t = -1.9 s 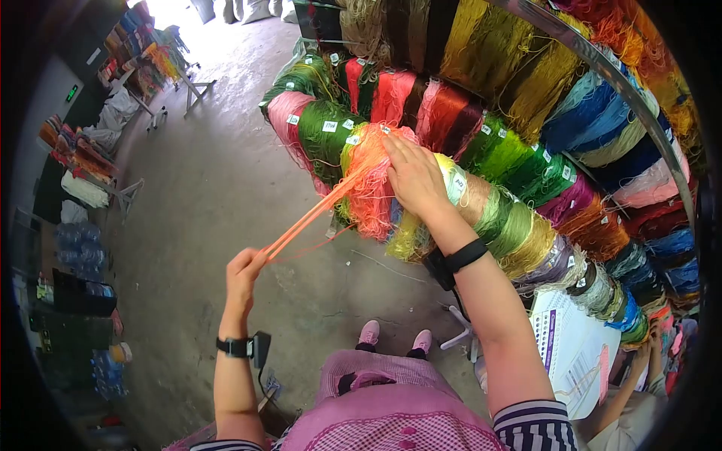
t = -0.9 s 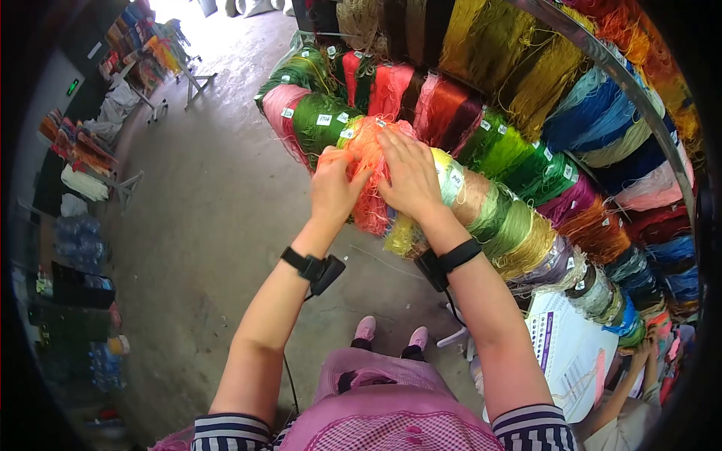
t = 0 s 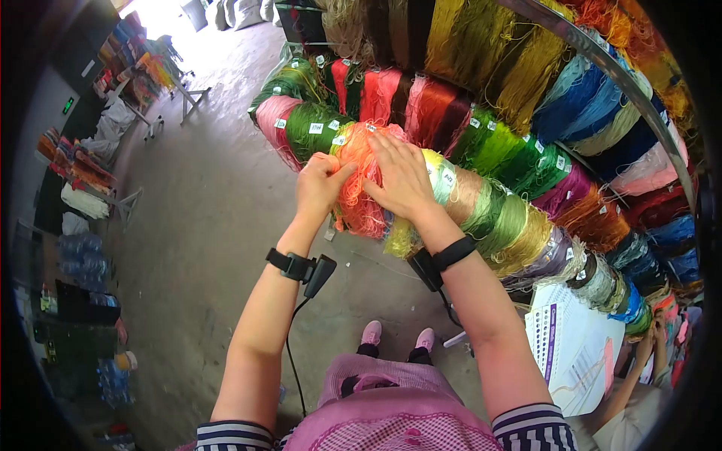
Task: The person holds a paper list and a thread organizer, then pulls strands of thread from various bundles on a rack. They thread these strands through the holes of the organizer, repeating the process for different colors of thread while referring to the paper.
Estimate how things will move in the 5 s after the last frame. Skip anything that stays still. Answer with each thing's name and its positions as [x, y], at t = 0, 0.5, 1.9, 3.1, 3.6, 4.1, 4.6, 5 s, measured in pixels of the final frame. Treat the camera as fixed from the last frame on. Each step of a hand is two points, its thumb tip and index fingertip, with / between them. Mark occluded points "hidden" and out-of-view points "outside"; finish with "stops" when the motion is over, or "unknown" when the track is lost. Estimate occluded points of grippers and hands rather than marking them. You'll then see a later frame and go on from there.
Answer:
orange thread strand: [338, 171] [324, 189] [316, 306] [482, 344] [479, 339] [434, 327] [576, 338] [528, 401]
orange thread strand: hidden hidden hidden hidden hidden hidden [253, 263] [385, 281]
left hand: [351, 165]/[337, 179] [314, 192]/[313, 203] [299, 326]/[330, 277] [507, 328]/[514, 327] [502, 312]/[512, 315] [321, 224]/[320, 230] [193, 234]/[198, 232] [459, 293]/[458, 300]
right hand: [368, 178]/[375, 135] [359, 171]/[374, 133] [339, 328]/[333, 328] [508, 345]/[502, 339] [502, 334]/[490, 327] [568, 322]/[561, 319] [646, 344]/[642, 347] [592, 353]/[591, 346]

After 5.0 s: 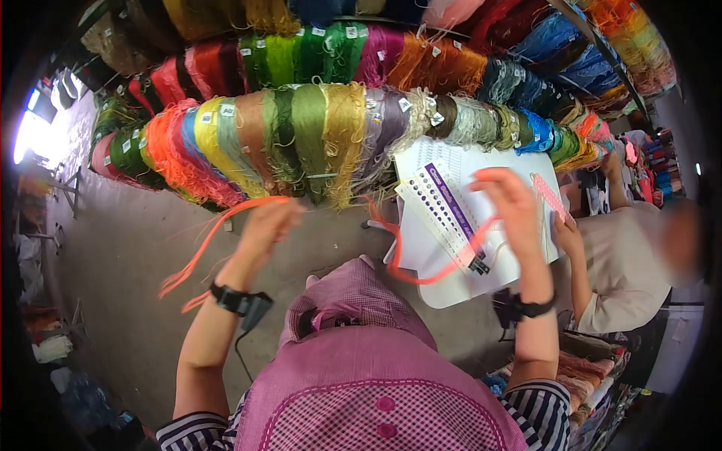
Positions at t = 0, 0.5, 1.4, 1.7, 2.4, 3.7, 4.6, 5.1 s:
orange thread strand: [434, 276] [419, 254] [410, 240] [408, 235] [305, 205] hidden hidden hidden
orange thread strand: [214, 231] [335, 209] hidden hidden hidden [285, 230] [286, 224] [399, 219]
left hand: [292, 203]/[299, 210] [397, 194]/[402, 197] [383, 184]/[389, 184] [409, 197]/[411, 198] [214, 205]/[213, 226] [264, 199]/[300, 200] [264, 199]/[299, 192] [134, 231]/[139, 223]
right hand: [485, 185]/[479, 179] [412, 201]/[412, 196] [410, 194]/[413, 183] [406, 188]/[415, 179] [405, 193]/[419, 180] [293, 230]/[288, 221] [304, 225]/[297, 222] [604, 161]/[600, 159]

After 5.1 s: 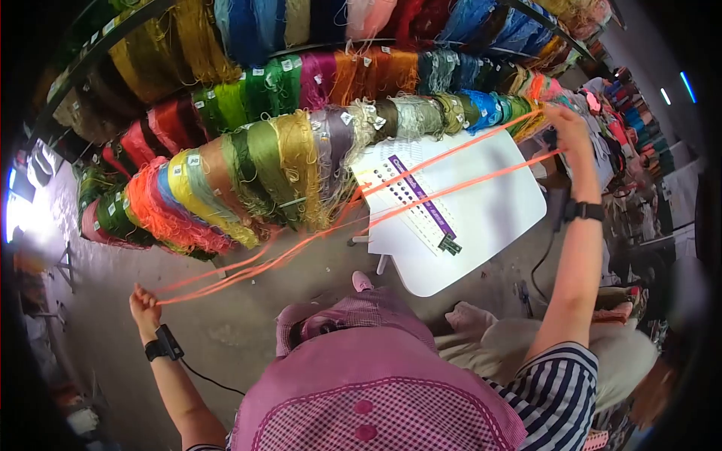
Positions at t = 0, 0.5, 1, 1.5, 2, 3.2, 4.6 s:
orange thread strand: [361, 220] [490, 182] [465, 169] [465, 168] [451, 170] [295, 199] [279, 220]
left hand: [133, 288]/[136, 281] [277, 197]/[288, 203] [375, 173]/[381, 176] [386, 177]/[388, 182] [374, 172]/[386, 166] [200, 210]/[237, 199] [217, 186]/[274, 161]
right hand: [548, 110]/[545, 110] [496, 117]/[486, 112] [386, 176]/[387, 173] [392, 183]/[393, 174] [389, 190]/[393, 172] [365, 188]/[366, 171] [347, 201]/[349, 195]

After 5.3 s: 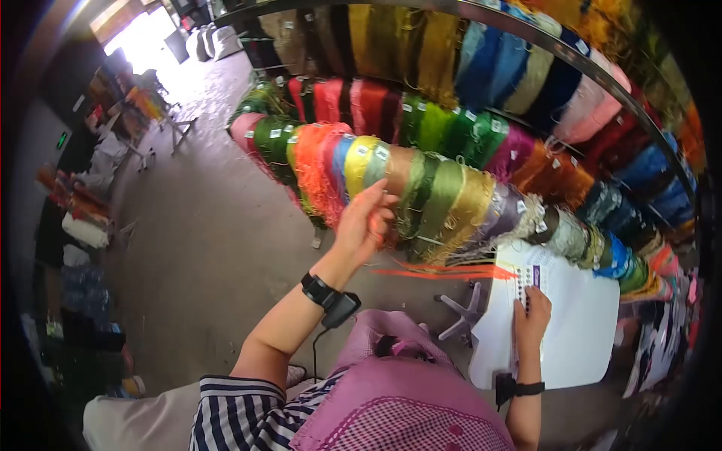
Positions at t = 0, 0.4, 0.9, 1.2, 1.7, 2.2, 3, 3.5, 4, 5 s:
white and purple thread organizer: [529, 288] [528, 291] [529, 292] [528, 292] [528, 309] [528, 309] [528, 309] [528, 309] [528, 313] [525, 325]
orange thread strand: hidden hidden [295, 143] [329, 175] [441, 243] [465, 268] [559, 299] [635, 362] [589, 316] [584, 318]
left hand: [376, 193]/[384, 183] [313, 155]/[306, 152] [306, 148]/[300, 152] [348, 190]/[345, 196] [467, 288]/[466, 288] [446, 228]/[490, 246] [415, 206]/[427, 206] [501, 261]/[506, 260] [528, 278]/[526, 276] [520, 281]/[522, 282]
right hand: [520, 304]/[529, 291] [524, 313]/[531, 301] [524, 317]/[530, 308] [522, 313]/[525, 306] [473, 259]/[461, 257] [471, 272]/[476, 268] [635, 336]/[632, 341] [661, 343]/[658, 339] [539, 276]/[537, 278] [534, 301]/[539, 292]

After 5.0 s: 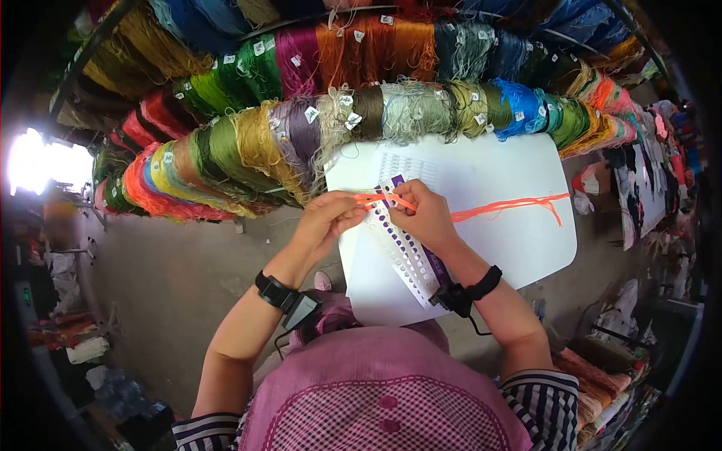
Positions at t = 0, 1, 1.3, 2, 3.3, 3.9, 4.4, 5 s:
white and purple thread organizer: [403, 242] [400, 242] [401, 240] [401, 242] [403, 236] [412, 243] [432, 250] [441, 268]
printed paper list: [381, 220] [381, 220] [381, 220] [381, 220] [381, 220] [400, 216] [399, 220] [358, 228]
orange thread strand: [485, 209] [336, 211] [320, 202] [297, 209] [362, 203] [367, 209] [368, 215] [379, 245]
left hand: [351, 201]/[358, 199] [264, 204]/[273, 219] [240, 202]/[253, 196] [229, 217]/[234, 220] [376, 231]/[366, 168] [374, 232]/[372, 178] [369, 204]/[368, 170] [335, 209]/[333, 193]
right hand: [393, 212]/[400, 196] [384, 223]/[398, 192] [387, 217]/[400, 191] [386, 220]/[400, 196] [411, 259]/[413, 227] [418, 261]/[439, 239] [438, 260]/[447, 251] [446, 276]/[456, 255]

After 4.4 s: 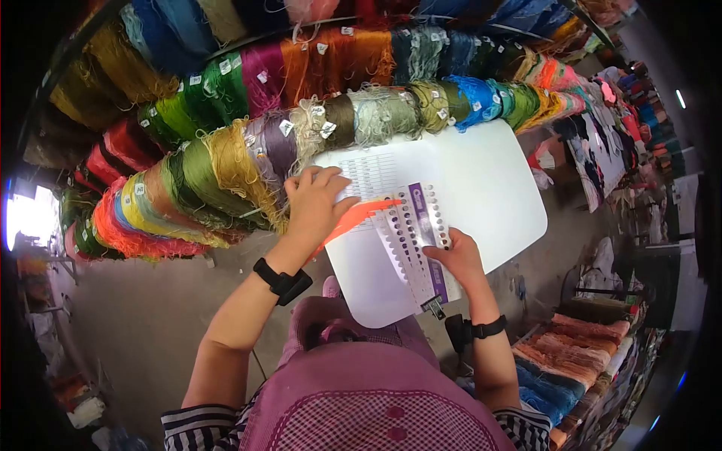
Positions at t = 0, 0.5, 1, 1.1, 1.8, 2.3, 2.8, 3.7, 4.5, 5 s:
white and purple thread organizer: [416, 242] [433, 257] [562, 301] [575, 314] [565, 393] [574, 398] [589, 420] [576, 416] stops
printed paper list: [381, 220] [360, 245] [519, 177] [562, 184] [597, 318] [593, 388] [590, 397] [598, 399] [591, 397] [597, 401]
orange thread strand: [352, 219] [371, 244] [552, 282] [570, 292] [582, 376] [576, 378] [607, 393] [590, 393] [605, 402] [604, 404]
left hand: [352, 208]/[346, 175] [318, 219]/[312, 205] [481, 184]/[474, 158] [521, 199]/[517, 173] [610, 304]/[610, 302] [610, 378]/[608, 380] [604, 392]/[602, 394] [602, 393]/[606, 389] [618, 394]/[616, 400] [605, 394]/[609, 396]
right hand: [427, 250]/[432, 240] [438, 262]/[442, 242] [568, 311]/[568, 299] [576, 322]/[574, 314] [563, 398]/[560, 398] [571, 408]/[568, 410] [586, 425]/[585, 425] [575, 420]/[573, 420] stops

